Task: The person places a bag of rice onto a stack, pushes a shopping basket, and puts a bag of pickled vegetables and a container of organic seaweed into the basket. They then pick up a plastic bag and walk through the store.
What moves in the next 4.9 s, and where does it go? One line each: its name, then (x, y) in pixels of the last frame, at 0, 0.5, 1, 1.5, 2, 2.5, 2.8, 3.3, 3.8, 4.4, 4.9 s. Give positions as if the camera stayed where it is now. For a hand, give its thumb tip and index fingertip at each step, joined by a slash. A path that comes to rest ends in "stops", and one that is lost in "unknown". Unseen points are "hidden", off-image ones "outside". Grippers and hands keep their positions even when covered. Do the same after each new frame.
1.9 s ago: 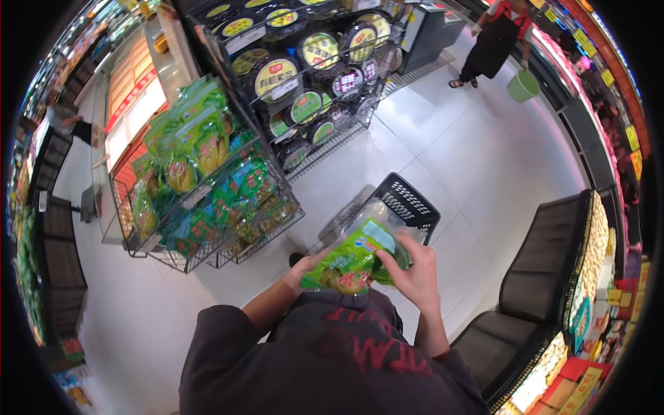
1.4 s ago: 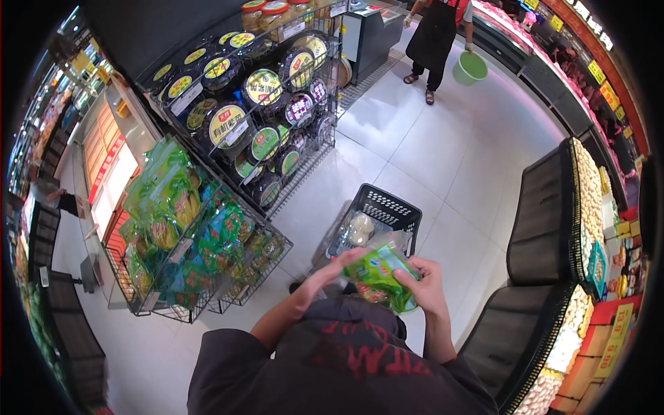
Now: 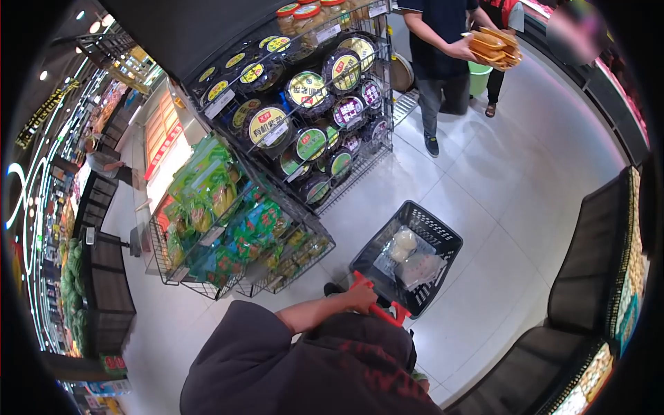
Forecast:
green bag of pickled vegetables: (418, 377) (424, 341) (405, 341) (383, 340) (407, 276) (398, 255) (397, 260) (397, 252) (398, 243) hidden hidden
black shopping basket with red handle: (408, 259) (403, 261) (390, 252) (389, 239) (396, 235) (420, 233) (423, 238) (423, 233) (420, 224) (409, 228) (401, 230)
left hand: (367, 308)/(369, 304) (367, 311)/(366, 304) (369, 313)/(365, 299) (363, 304)/(364, 298) (364, 301)/(365, 297) (366, 297)/(364, 295) (365, 301)/(363, 298) (371, 300)/(370, 296) (381, 286)/(379, 283) (322, 273)/(325, 268) (278, 286)/(281, 284)
right hand: (416, 378)/(418, 381) (421, 354)/(421, 358) (404, 356)/(406, 360) (386, 358)/(388, 364) (417, 289)/(419, 299) (397, 263)/(396, 264) (390, 268)/(388, 268) (381, 263)/(378, 263) (405, 279)/(400, 279) (398, 280)/(404, 279) (393, 281)/(401, 280)

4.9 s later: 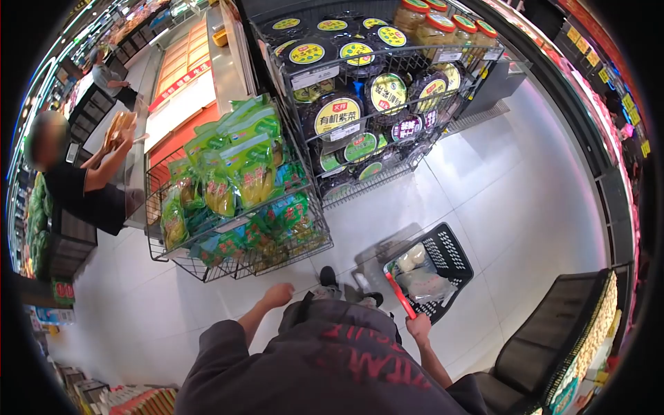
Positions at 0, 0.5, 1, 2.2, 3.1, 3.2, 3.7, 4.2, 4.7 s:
black shopping basket with red handle: (428, 273) (426, 273) (428, 272) (446, 271) (430, 269) (431, 270) (446, 279) (454, 278) (460, 281)
round organic seaweed pack with yellow label: (337, 117) (336, 115) (353, 101) (389, 246) (342, 232) (343, 232) (432, 252) (415, 293) (431, 292)
left hand: (290, 294)/(292, 291) (341, 129)/(344, 114) (353, 110)/(348, 97) (389, 200)/(392, 188) (381, 207)/(394, 230) (386, 208)/(397, 232) (440, 226)/(433, 231) (426, 293)/(428, 289) (415, 290)/(423, 290)

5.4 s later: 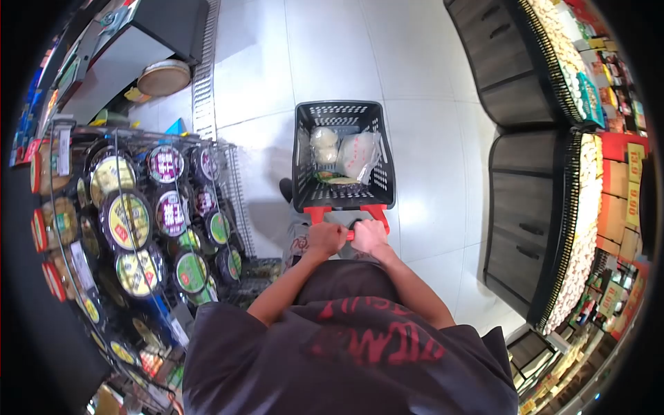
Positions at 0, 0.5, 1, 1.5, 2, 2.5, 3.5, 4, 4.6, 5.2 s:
green bag of pickled vegetables: (324, 176) (309, 98) hidden hidden hidden hidden hidden hidden hidden hidden
black shopping basket with red handle: (342, 157) (340, 79) (373, 5) outside outside outside outside outside outside outside
round organic seaweed pack with yellow label: (341, 184) (332, 104) (364, 26) outside outside outside hidden hidden hidden hidden
left hand: (344, 227)/(337, 234) (343, 129)/(334, 138) (359, 29)/(351, 36) outside outside outside outside outside outside outside
right hand: (358, 238)/(361, 236) (357, 148)/(361, 149) (369, 42)/(373, 44) outside outside outside outside outside outside outside

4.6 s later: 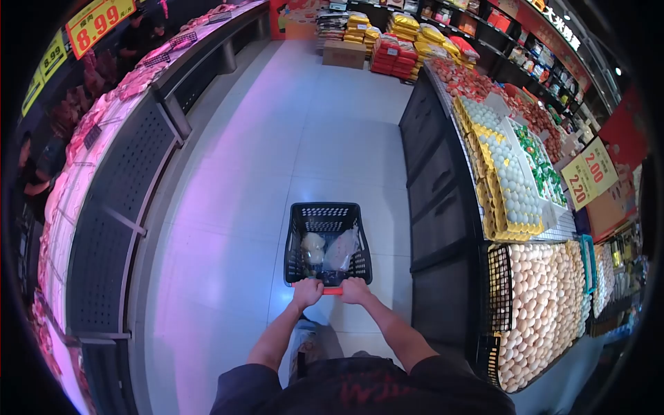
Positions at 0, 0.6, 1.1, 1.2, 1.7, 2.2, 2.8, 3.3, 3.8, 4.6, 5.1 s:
black shopping basket with red handle: (327, 245) (341, 136) (347, 87) (347, 80) (360, 56) (379, 45) (402, 42) (428, 49) (453, 58) (489, 76) (500, 90)
left hand: (322, 284)/(320, 288) (323, 155)/(322, 163) (339, 98)/(339, 103) (342, 89)/(341, 94) (355, 61)/(353, 64) (370, 47)/(368, 50) (394, 42)/(393, 43) (419, 46)/(418, 47) (446, 55)/(444, 56) (485, 73)/(483, 74) (499, 80)/(499, 80)
right hand: (341, 296)/(345, 292) (338, 165)/(340, 165) (350, 105)/(351, 106) (352, 97)/(353, 99) (361, 67)/(363, 69) (373, 51)/(375, 53) (394, 44)/(395, 46) (417, 49)/(418, 51) (444, 57)/(445, 59) (484, 76)/(485, 78) (499, 86)/(500, 88)

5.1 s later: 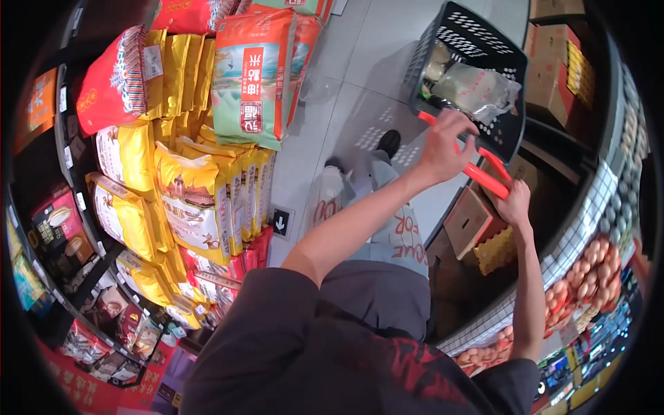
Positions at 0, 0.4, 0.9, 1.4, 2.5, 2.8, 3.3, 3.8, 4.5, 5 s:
black shopping basket with red handle: (467, 83) (457, 64) (470, 64) (483, 10) hidden hidden hidden hidden hidden hidden
clear empty plastic bag: (320, 89) (320, 89) (322, 71) (342, 5) hidden hidden hidden hidden hidden hidden
left hand: (465, 137)/(464, 133) (336, 92)/(328, 80) (340, 73)/(334, 68) outside unknown
right hand: (496, 191)/(500, 187) (522, 188)/(529, 173) (541, 167)/(546, 149) (549, 105)/(550, 97) unknown

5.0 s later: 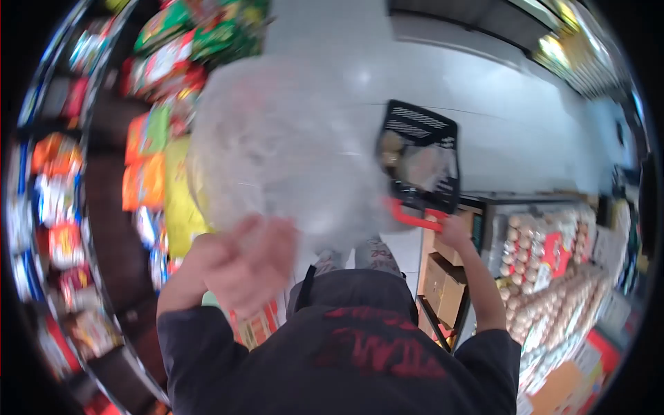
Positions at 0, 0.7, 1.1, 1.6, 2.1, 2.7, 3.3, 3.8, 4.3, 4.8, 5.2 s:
black shopping basket with red handle: (418, 161) (440, 109) (454, 87) (477, 70) (459, 26) outside outside outside outside outside outside
clear empty plastic bag: (285, 150) (288, 204) (301, 118) (375, 92) (376, 103) (368, 64) hidden hidden hidden hidden hidden
left hand: (268, 249)/(282, 239) (291, 185)/(297, 189) (306, 104)/(307, 108) (373, 97)/(371, 103) (380, 98)/(383, 105) (364, 48)/(367, 52) (406, 41)/(406, 45) (381, 17)/(379, 20) outside outside outside
right hand: (436, 229)/(439, 229) (459, 177)/(461, 177) (474, 144)/(475, 143) (471, 98)/(469, 95) (465, 55)/(464, 54) (468, 27)/(469, 27) outside outside outside outside outside

